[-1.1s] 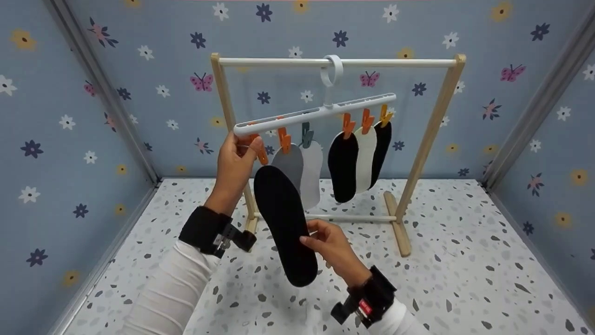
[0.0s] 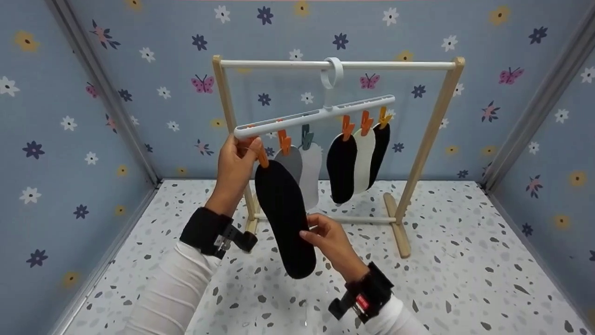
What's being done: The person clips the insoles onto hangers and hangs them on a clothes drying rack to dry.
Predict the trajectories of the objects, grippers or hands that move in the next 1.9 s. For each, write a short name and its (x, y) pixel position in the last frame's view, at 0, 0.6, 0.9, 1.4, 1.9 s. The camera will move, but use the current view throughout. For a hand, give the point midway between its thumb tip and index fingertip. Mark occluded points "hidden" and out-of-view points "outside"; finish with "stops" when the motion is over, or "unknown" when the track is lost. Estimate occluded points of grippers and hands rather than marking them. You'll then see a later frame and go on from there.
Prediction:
black insole: (284, 219) (281, 215) (280, 214) (279, 212) (271, 198)

